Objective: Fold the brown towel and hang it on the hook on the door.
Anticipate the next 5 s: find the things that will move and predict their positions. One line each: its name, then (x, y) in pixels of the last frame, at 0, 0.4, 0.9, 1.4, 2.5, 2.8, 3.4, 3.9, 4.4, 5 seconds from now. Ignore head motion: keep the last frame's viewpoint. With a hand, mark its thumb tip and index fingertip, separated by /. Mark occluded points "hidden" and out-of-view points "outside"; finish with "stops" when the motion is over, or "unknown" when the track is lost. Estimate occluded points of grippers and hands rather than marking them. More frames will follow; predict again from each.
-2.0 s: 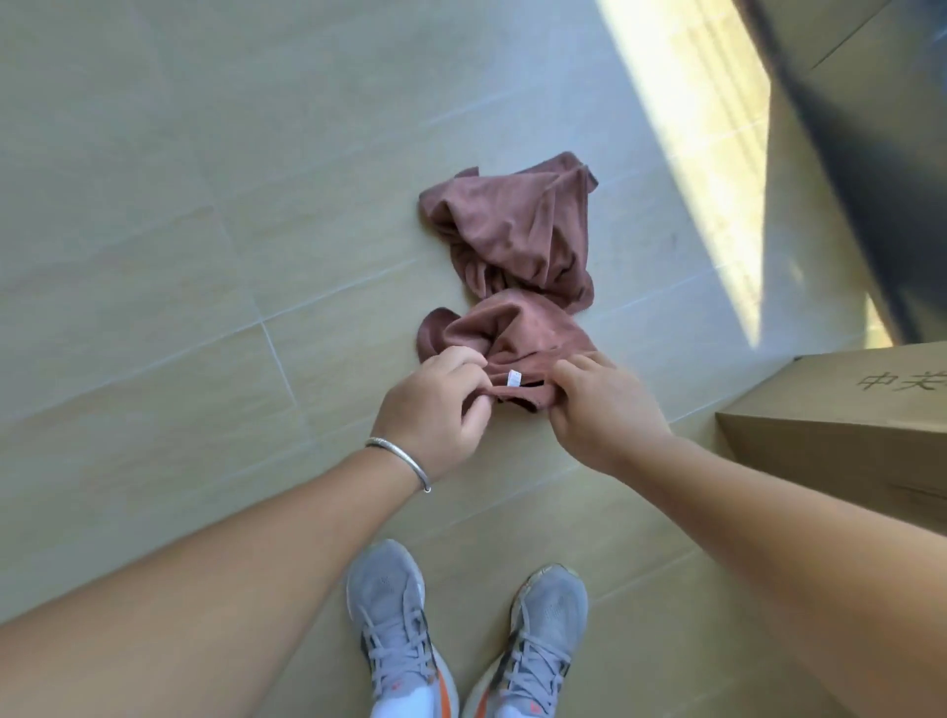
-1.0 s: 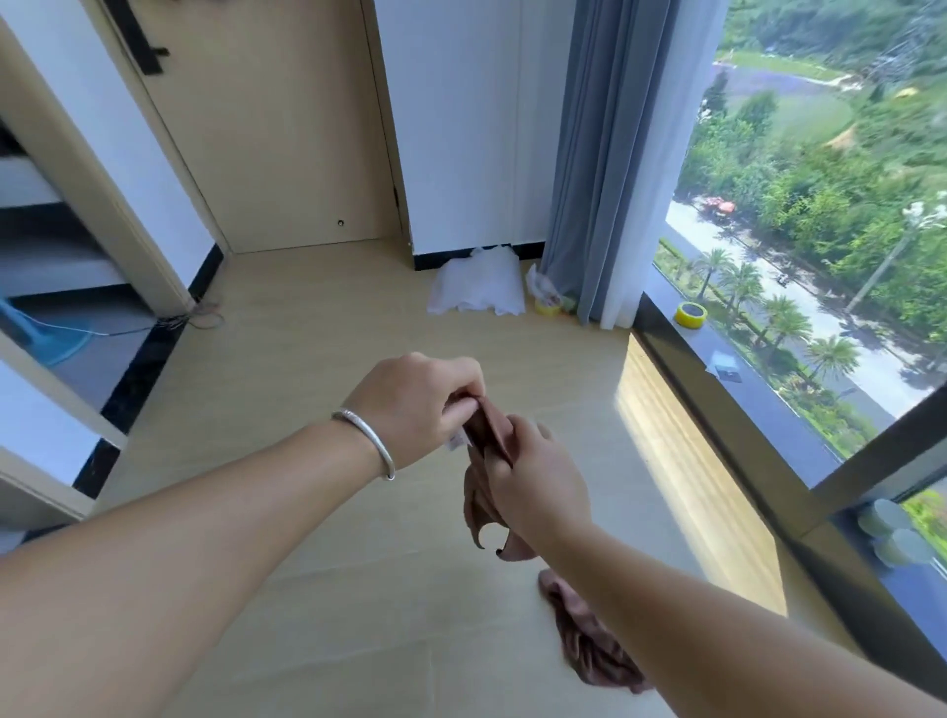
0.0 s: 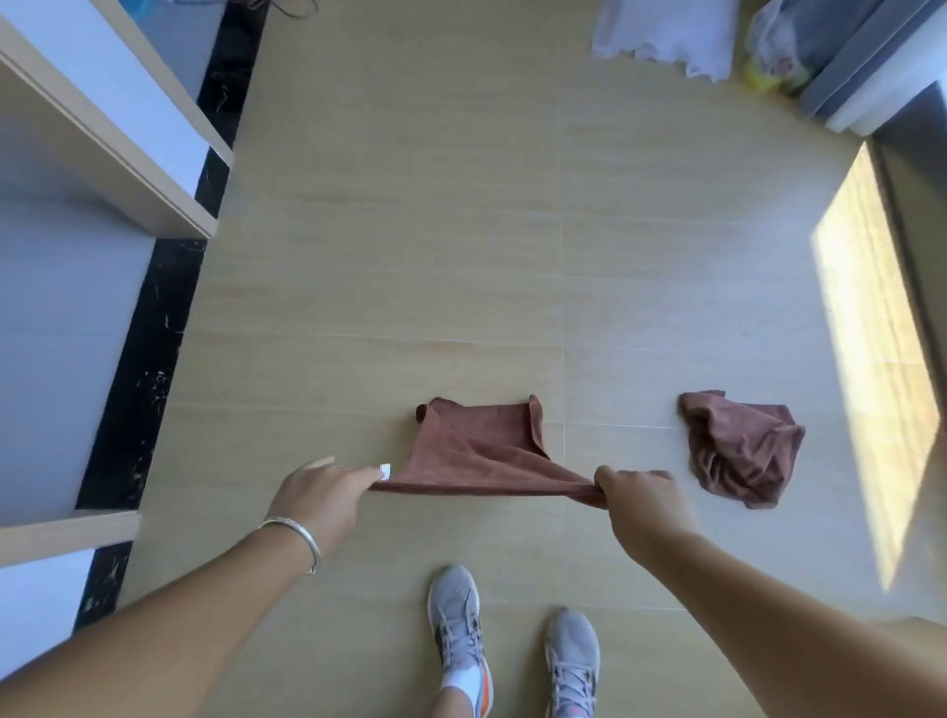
brown towel: (481, 452) (485, 416) (496, 215) (496, 254) (491, 414) (494, 390) (492, 394) (489, 405) (529, 295) hidden
left hand: (340, 488)/(391, 455) (339, 387)/(363, 386) (300, 102)/(332, 115) (327, 297)/(355, 291) (404, 439)/(408, 440) (412, 345)/(405, 324) (428, 461)/(441, 436) (401, 427)/(414, 415) (370, 215)/(384, 223) unknown
right hand: (625, 491)/(603, 486) (623, 394)/(603, 392) (694, 125)/(669, 127) (641, 311)/(642, 317) (568, 434)/(570, 437) (566, 339)/(574, 323) (535, 462)/(534, 429) (554, 423)/(555, 411) (678, 225)/(662, 220) unknown

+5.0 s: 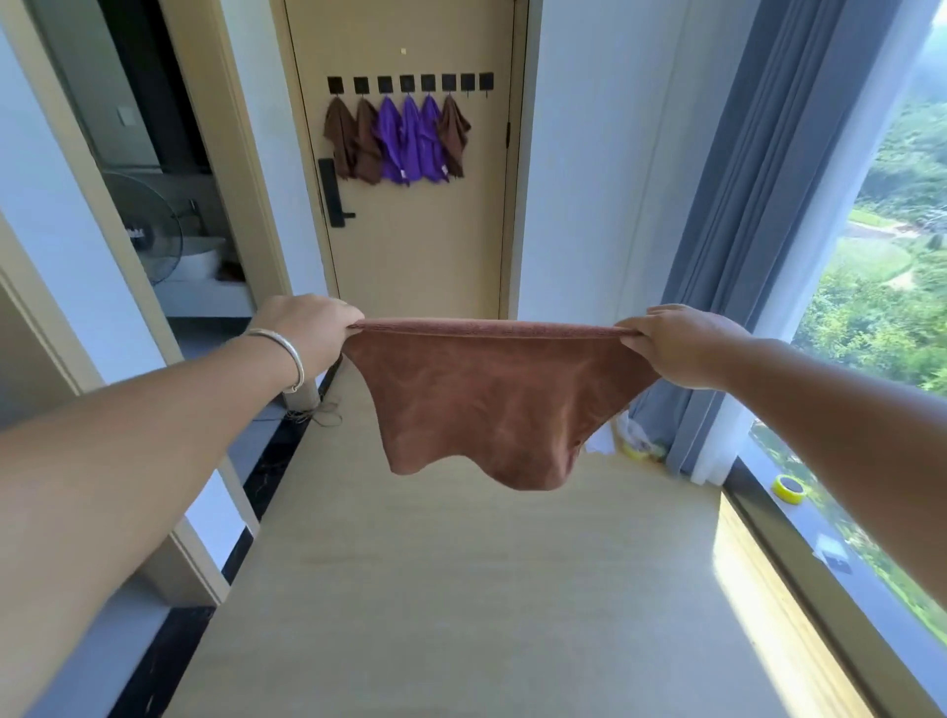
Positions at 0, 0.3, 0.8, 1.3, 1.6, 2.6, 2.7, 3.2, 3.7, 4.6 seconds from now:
brown towel: (493, 397) (487, 331) outside outside (570, 75) (412, 107) (408, 102) (447, 132) (471, 116) (443, 115)
left hand: (330, 323)/(345, 340) (258, 159)/(287, 196) outside outside outside (290, 14)/(261, 24) (296, 24)/(270, 32) (348, 53)/(332, 58) (392, 60)/(379, 64) (400, 87)/(397, 101)
right hand: (625, 332)/(609, 331) (679, 170)/(655, 183) outside outside outside (554, 8)/(549, 34) (546, 18)/(542, 41) (536, 52)/(530, 66) (540, 63)/(533, 74) (498, 85)/(493, 94)

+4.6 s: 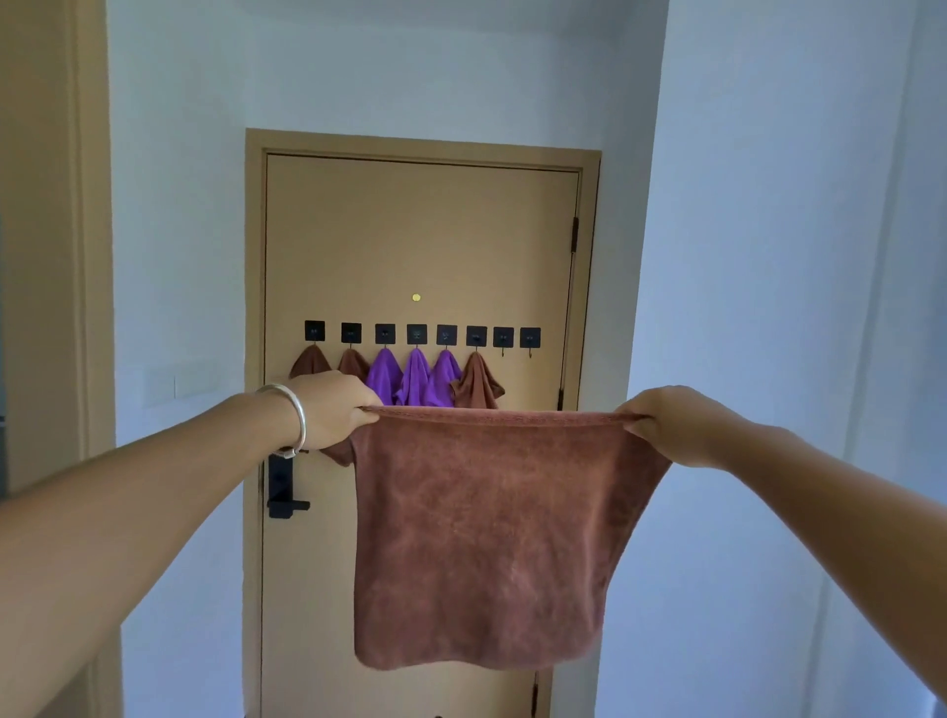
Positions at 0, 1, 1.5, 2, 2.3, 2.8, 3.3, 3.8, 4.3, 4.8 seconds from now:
brown towel: (491, 533) (530, 421) (497, 396) (499, 382) (501, 384) (504, 396) (503, 399) (493, 403) (493, 403) hidden
left hand: (377, 409)/(365, 437) (462, 389)/(473, 389) (472, 370)/(492, 359) (471, 356)/(489, 344) (486, 365)/(489, 358) (492, 384)/(492, 377) (488, 391)/(487, 385) (514, 366)/(515, 344) (567, 379)/(573, 351) (667, 416)/(686, 375)
right hand: (629, 414)/(609, 428) (587, 378)/(569, 389) (531, 371)/(512, 364) (531, 357)/(517, 345) (520, 366)/(514, 355) (508, 383)/(506, 374) (522, 408)/(512, 395) (549, 382)/(549, 366) (602, 390)/(611, 375) (711, 440)/(739, 425)

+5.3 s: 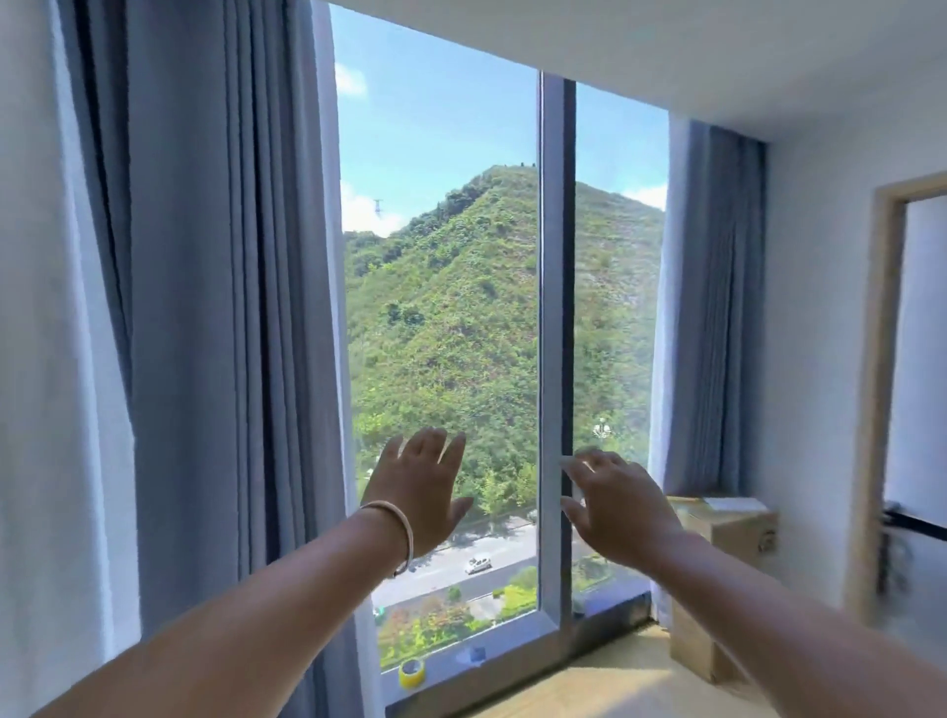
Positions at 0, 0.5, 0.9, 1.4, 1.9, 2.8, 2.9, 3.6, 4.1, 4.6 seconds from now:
left hand: (476, 490)/(463, 420) (826, 529)/(811, 461) outside outside outside outside outside outside (876, 417)/(860, 398) (779, 436)/(760, 420)
right hand: (559, 497)/(557, 457) outside outside outside outside outside outside outside (918, 412)/(908, 396) (806, 430)/(792, 416)

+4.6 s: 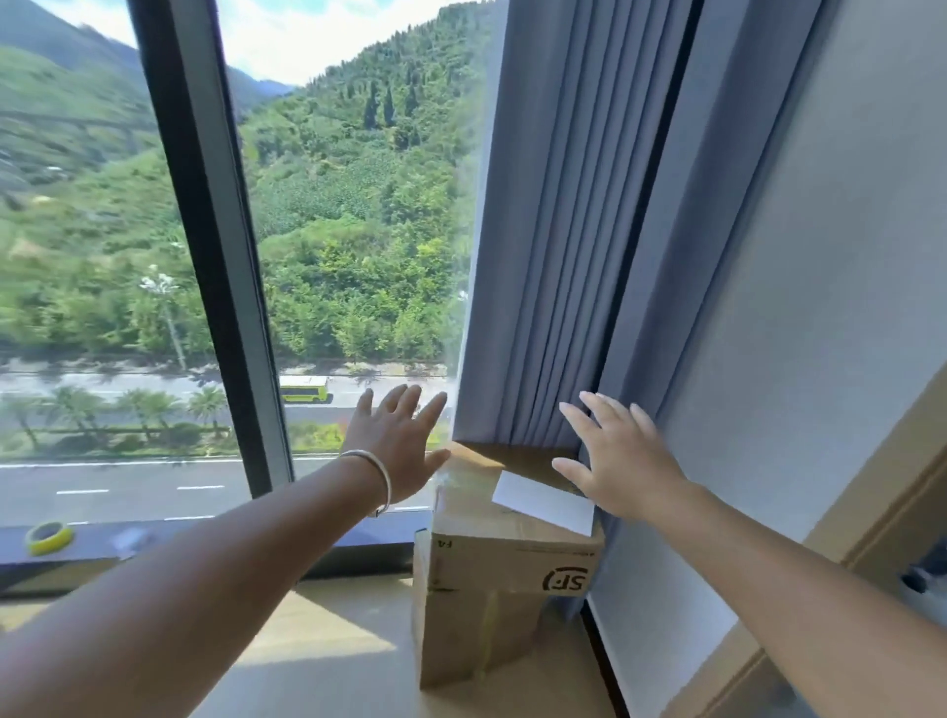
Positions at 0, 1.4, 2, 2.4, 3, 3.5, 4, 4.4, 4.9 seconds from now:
left hand: (452, 445)/(444, 384) outside outside outside outside outside outside outside outside
right hand: (554, 452)/(563, 396) (252, 669)/(233, 647) outside outside outside (107, 697)/(103, 708) outside outside outside

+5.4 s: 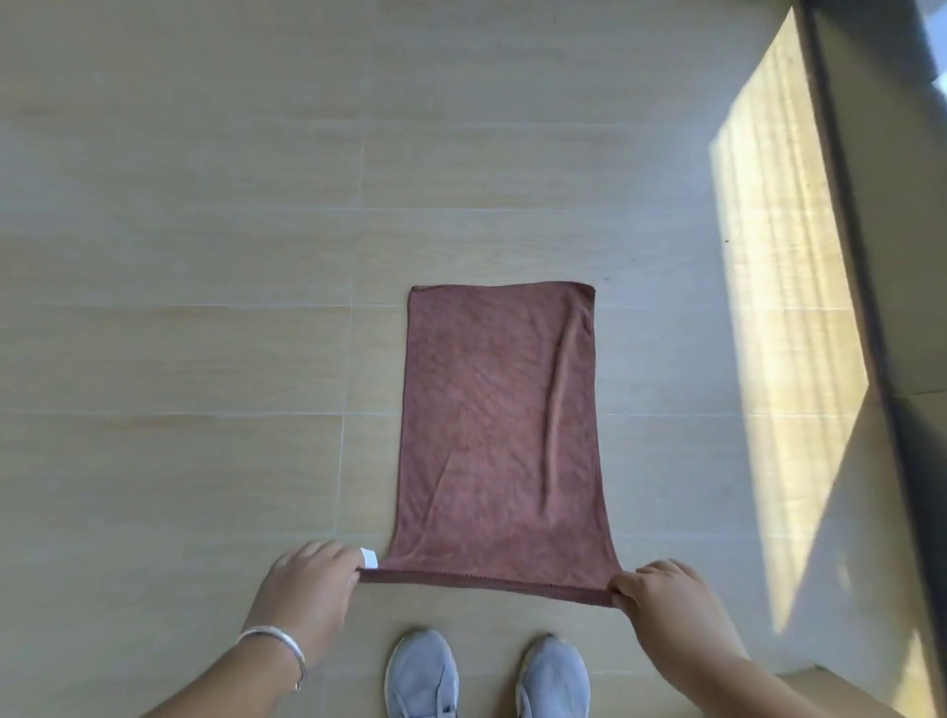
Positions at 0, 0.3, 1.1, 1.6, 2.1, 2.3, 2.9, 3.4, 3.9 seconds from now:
brown towel: (499, 440) (503, 389) (498, 382) (500, 377) (507, 370) (527, 363) hidden hidden hidden
left hand: (343, 624)/(364, 596) (372, 369)/(378, 373) (438, 462)/(441, 420) (407, 463)/(431, 431) (389, 413)/(413, 375) (370, 351)/(398, 309) unknown
right hand: (608, 581)/(611, 588) (623, 382)/(620, 389) (561, 467)/(549, 417) (578, 461)/(568, 424) (624, 404)/(629, 392) (682, 331)/(683, 315) unknown

